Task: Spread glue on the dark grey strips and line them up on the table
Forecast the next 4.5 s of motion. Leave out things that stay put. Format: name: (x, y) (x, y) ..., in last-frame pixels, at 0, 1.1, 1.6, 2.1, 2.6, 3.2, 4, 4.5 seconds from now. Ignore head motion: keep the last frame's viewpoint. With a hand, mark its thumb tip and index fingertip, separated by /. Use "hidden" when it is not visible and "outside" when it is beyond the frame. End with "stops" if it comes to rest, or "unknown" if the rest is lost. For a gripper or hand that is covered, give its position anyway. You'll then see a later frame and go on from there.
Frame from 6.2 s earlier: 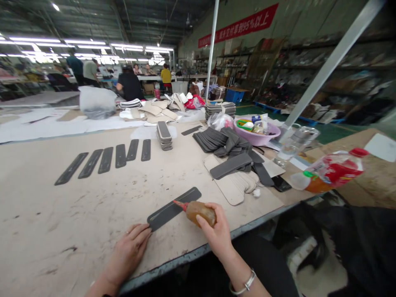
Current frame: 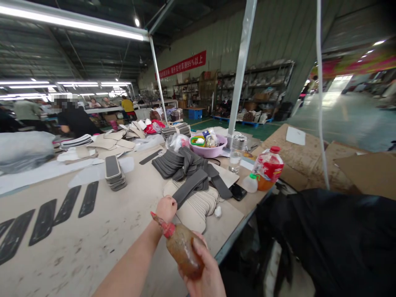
glue bottle with red nozzle: (183, 249) outside outside (154, 277) outside outside outside (160, 271)
right hand: (196, 244)/(194, 237) outside outside (155, 283)/(158, 267) outside/(139, 290) outside outside/(144, 292) (162, 277)/(164, 263)

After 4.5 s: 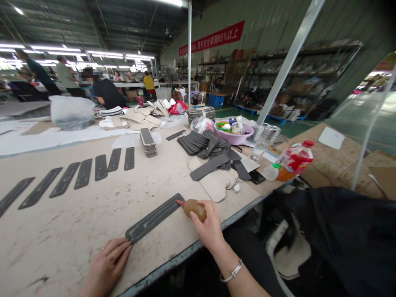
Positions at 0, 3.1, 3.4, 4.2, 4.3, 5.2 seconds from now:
glue bottle with red nozzle: (194, 210) (179, 209) (201, 203) (218, 200) (218, 200) (160, 241)
dark grey strip: (209, 167) (209, 167) (209, 167) (209, 164) (209, 165) (153, 222)
left hand: (129, 251)/(131, 246) (95, 188)/(98, 187) (189, 179)/(189, 178) (193, 175)/(194, 178) (190, 172)/(191, 175) (121, 258)/(130, 252)
right hand: (195, 213)/(197, 205) (185, 204)/(188, 200) (211, 201)/(210, 197) (230, 199)/(226, 197) (229, 199)/(226, 197) (161, 245)/(166, 230)

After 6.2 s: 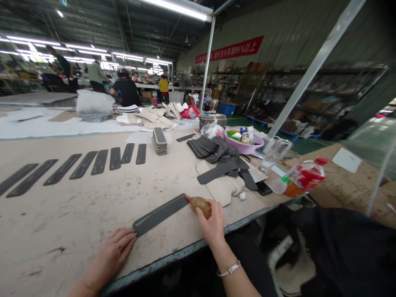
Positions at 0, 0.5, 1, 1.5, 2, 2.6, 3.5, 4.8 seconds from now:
glue bottle with red nozzle: (200, 206) (163, 232) (176, 231) (193, 215) (199, 207) (202, 212) hidden hidden
dark grey strip: (161, 214) (161, 214) (161, 214) (161, 214) (161, 214) (161, 214) outside hidden
left hand: (134, 241)/(138, 237) (133, 241)/(138, 240) (134, 241)/(138, 239) (135, 240)/(137, 237) (137, 239)/(138, 235) (134, 239)/(137, 238) outside unknown
right hand: (200, 208)/(205, 202) (166, 237)/(168, 224) (179, 235)/(180, 224) (194, 220)/(196, 210) (200, 210)/(203, 203) (203, 212)/(206, 206) unknown

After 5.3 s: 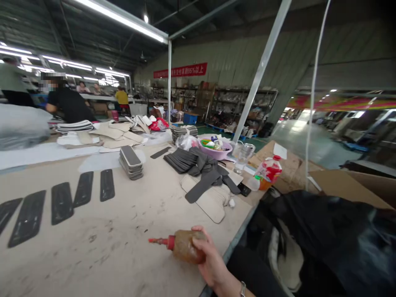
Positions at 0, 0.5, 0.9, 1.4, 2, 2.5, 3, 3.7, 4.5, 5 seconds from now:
glue bottle with red nozzle: (187, 246) (221, 223) (234, 221) (233, 222) (219, 243) (193, 279) (196, 269) outside (192, 242) (199, 238)
dark grey strip: (201, 187) (199, 185) (200, 184) (202, 182) (168, 262) (155, 268) (160, 272) stops
right hand: (195, 241)/(196, 231) (232, 220)/(226, 216) (244, 219)/(236, 215) (244, 220)/(238, 215) (226, 241)/(222, 229) (195, 284)/(196, 259) (197, 275)/(200, 252) outside/(184, 278) (194, 246)/(196, 234) (199, 242)/(202, 229)

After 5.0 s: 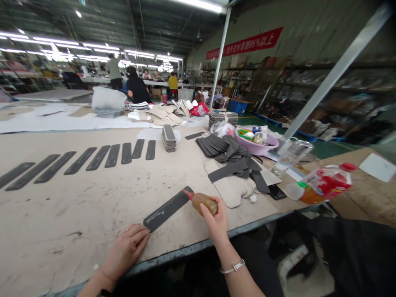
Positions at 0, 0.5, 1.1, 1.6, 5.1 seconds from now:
glue bottle with red nozzle: (204, 204) (175, 231) (205, 206) (189, 217) (211, 209)
left hand: (146, 236)/(150, 234) (146, 237)/(150, 237) (149, 235)/(150, 234) (149, 235)/(150, 233) (102, 179)/(104, 178)
right hand: (202, 206)/(208, 200) (178, 233)/(180, 222) (207, 209)/(211, 203) (191, 221)/(193, 211) (223, 205)/(220, 200)

